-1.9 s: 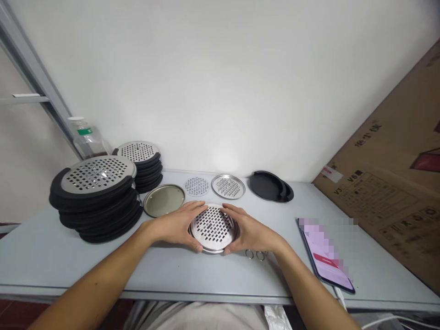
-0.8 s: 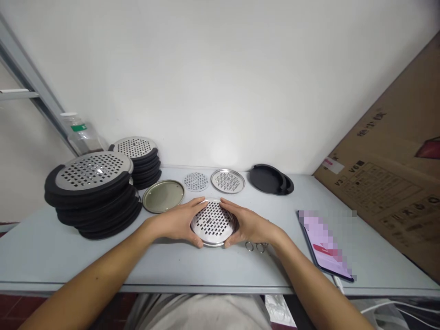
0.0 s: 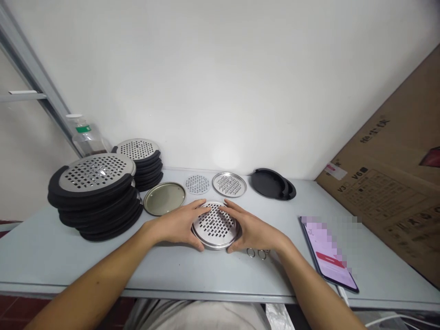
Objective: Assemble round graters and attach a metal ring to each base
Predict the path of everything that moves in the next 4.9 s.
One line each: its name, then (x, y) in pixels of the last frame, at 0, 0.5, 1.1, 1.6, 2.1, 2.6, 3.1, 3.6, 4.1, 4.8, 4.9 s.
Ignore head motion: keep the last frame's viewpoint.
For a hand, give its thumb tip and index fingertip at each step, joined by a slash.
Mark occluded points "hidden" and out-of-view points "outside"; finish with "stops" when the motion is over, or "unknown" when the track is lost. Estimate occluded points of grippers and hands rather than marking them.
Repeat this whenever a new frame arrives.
round perforated metal grater tin: (215, 225) (218, 211) (216, 219) (216, 221) (216, 213) (215, 228) stops
left hand: (202, 252)/(211, 207) (209, 219)/(210, 201) (214, 217)/(212, 204) (214, 216)/(214, 203) (201, 194)/(212, 192) (207, 253)/(218, 206) (207, 253)/(217, 207) (207, 254)/(216, 210) (207, 256)/(218, 215) stops
right hand: (231, 255)/(221, 207) (228, 219)/(222, 206) (223, 221)/(221, 217) (228, 215)/(218, 212) (227, 224)/(218, 209) (228, 250)/(213, 222) (229, 257)/(215, 219) (249, 194)/(248, 193) (263, 190)/(263, 192) stops

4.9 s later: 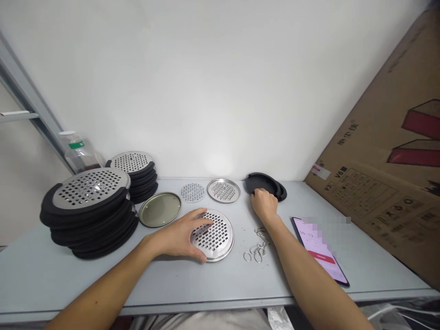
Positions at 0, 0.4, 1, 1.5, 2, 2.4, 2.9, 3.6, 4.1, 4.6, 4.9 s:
round perforated metal grater tin: (212, 236) (211, 236) (212, 235) (213, 236) (213, 236) (213, 236) (213, 236) (218, 234) (247, 218) (224, 229) (216, 229)
black round plastic base: (262, 186) (265, 182) (261, 182) (218, 204) (208, 216) (211, 216) (202, 201) (195, 198) (202, 218) (206, 232) (206, 231)
left hand: (205, 264)/(213, 222) (204, 264)/(213, 222) (207, 263)/(213, 218) (200, 234)/(201, 195) (196, 236)/(192, 216) (198, 236)/(194, 217) (193, 222)/(183, 209) (191, 213)/(180, 204) (196, 237)/(187, 221) (199, 260)/(201, 227) (197, 259)/(210, 222)
right hand: (254, 195)/(256, 196) (259, 189)/(258, 192) (269, 182)/(267, 183) (238, 197)/(238, 195) (228, 206)/(228, 203) (230, 204)/(230, 201) (232, 204)/(230, 200) (224, 270)/(216, 217) (250, 242)/(246, 203) (228, 262)/(223, 214) (227, 265)/(219, 214)

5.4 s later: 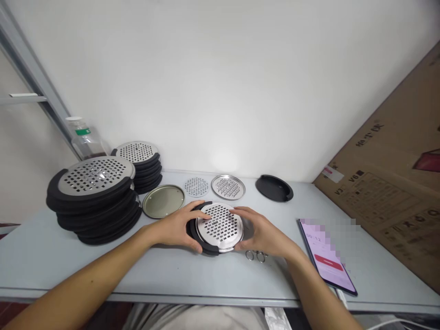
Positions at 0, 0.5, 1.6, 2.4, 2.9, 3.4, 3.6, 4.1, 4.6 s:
round perforated metal grater tin: (219, 227) (216, 229) (215, 227) (219, 218) (220, 226) hidden hidden hidden hidden
black round plastic base: (210, 230) (210, 231) (211, 230) (212, 224) (219, 229) (214, 241) stops
left hand: (199, 255)/(211, 218) (199, 255)/(208, 219) (200, 256)/(211, 213) (211, 231)/(218, 214) (211, 227)/(210, 197) (194, 264)/(212, 211) (191, 264)/(209, 211) (192, 267)/(207, 216) (204, 245)/(209, 209)
right hand: (236, 250)/(229, 211) (233, 251)/(227, 210) (230, 252)/(227, 208) (230, 231)/(229, 206) (237, 214)/(232, 201) (227, 263)/(221, 211) (232, 275)/(222, 211) (233, 272)/(226, 210) (262, 228)/(257, 227)

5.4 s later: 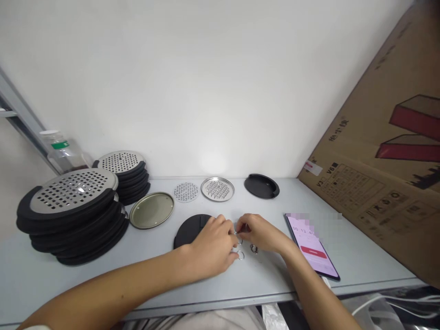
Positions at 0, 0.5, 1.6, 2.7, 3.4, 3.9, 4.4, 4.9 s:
small metal ring: (241, 254) (240, 253) (199, 220) (199, 214) (199, 212) (195, 209) (199, 211) (197, 212)
small metal wire hook: hidden hidden hidden (204, 214) (202, 212) (207, 206) (203, 209) (202, 210)
left hand: (239, 256)/(235, 250) (243, 259)/(240, 250) (202, 221)/(201, 222) (201, 213)/(202, 218) (199, 211)/(199, 217) (198, 212)/(199, 206) (197, 210)/(199, 209) (196, 211)/(195, 212)
right hand: (244, 234)/(239, 234) (248, 230)/(243, 233) (246, 231)/(243, 234) (199, 213)/(204, 212) (205, 217)/(196, 212) (212, 208)/(205, 206) (208, 212)/(200, 209) (208, 213)/(201, 211)

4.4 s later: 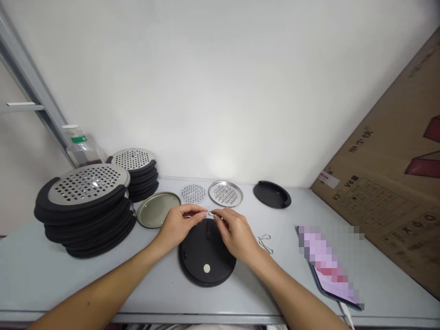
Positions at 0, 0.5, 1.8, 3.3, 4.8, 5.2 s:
small metal wire hook: (212, 214) (211, 214) (213, 218) (216, 216) (215, 219) (220, 220)
right hand: (217, 217)/(209, 213) (217, 218)/(209, 215) (212, 219)/(215, 231) (213, 216)/(211, 217) stops

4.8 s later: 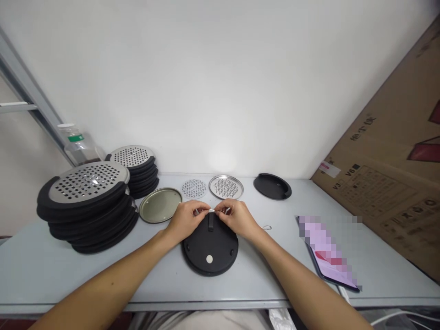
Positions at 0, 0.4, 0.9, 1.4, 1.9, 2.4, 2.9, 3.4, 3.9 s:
small metal wire hook: (217, 212) (221, 212) (222, 214) (223, 216) stops
right hand: (221, 212)/(215, 213) (221, 214)/(213, 212) (220, 213)/(210, 211) (219, 216)/(212, 218) (220, 217)/(215, 221) (220, 218)/(217, 222) (220, 217)/(217, 224) (222, 216)/(218, 221) (223, 217)/(220, 220)

